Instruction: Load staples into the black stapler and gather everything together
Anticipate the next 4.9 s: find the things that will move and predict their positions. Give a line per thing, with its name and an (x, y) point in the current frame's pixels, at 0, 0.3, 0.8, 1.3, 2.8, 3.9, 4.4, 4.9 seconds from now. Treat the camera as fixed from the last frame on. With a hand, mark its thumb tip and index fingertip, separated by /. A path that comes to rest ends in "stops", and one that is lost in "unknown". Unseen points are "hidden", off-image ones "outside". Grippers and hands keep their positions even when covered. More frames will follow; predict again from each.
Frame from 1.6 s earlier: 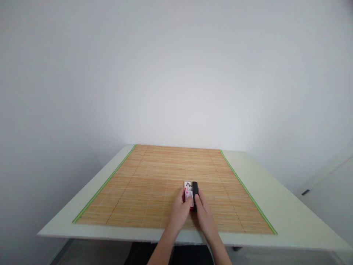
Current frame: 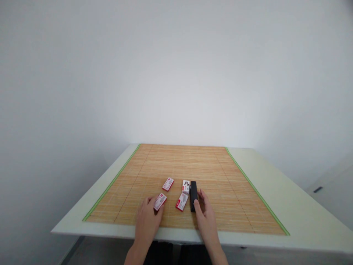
black stapler: (194, 196) (194, 195) (206, 204) (200, 201) (199, 197) stops
red and white staple box: (182, 202) (182, 202) (186, 208) (187, 215) (187, 221) (191, 213) (187, 214) (183, 213)
left hand: (160, 202)/(160, 194) (175, 207)/(174, 195) (187, 207)/(187, 197) (190, 217)/(190, 210) (185, 225)/(183, 215) (186, 222)/(187, 209) (183, 217)/(183, 202) (183, 219)/(183, 202)
right hand: (197, 201)/(200, 190) (191, 203)/(198, 190) (209, 212)/(209, 203) (207, 210)/(203, 199) (229, 206)/(226, 201) (197, 221)/(193, 209) (191, 203)/(189, 198) (183, 196)/(183, 196)

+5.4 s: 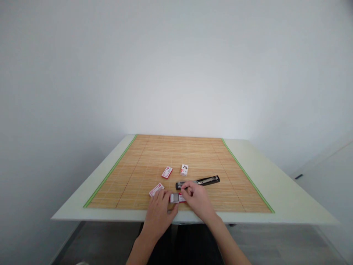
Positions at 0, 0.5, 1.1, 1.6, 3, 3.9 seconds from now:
red and white staple box: (180, 198) (181, 198) (191, 198) (187, 198) (187, 197) (172, 197)
left hand: (176, 204)/(177, 194) (178, 205)/(182, 198) (180, 205)/(181, 194) (184, 204)/(183, 190) (183, 205)/(185, 192) (176, 205)/(176, 185)
right hand: (183, 189)/(182, 191) (183, 199)/(182, 201) (198, 199)/(197, 192) (192, 204)/(190, 194) (194, 185)/(190, 178) (197, 184)/(196, 179)

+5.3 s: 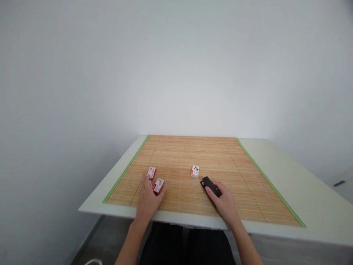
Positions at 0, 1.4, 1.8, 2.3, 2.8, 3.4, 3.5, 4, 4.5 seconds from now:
black stapler: (211, 188) (211, 189) (210, 188) (211, 188) (208, 192) (162, 182) stops
small white printed box: (195, 171) (195, 171) (195, 171) (178, 168) (157, 172) stops
left hand: (163, 187)/(150, 174) (158, 182)/(154, 171) (169, 179)/(165, 168) (179, 173)/(182, 166) (154, 176)/(154, 170) (151, 176)/(151, 169) (151, 176)/(151, 169) (154, 178)/(155, 170) (154, 179)/(155, 170)
right hand: (209, 188)/(208, 182) (209, 188)/(208, 183) (208, 188)/(208, 183) (209, 188)/(208, 182) (207, 202)/(205, 194) (160, 197)/(165, 182) stops

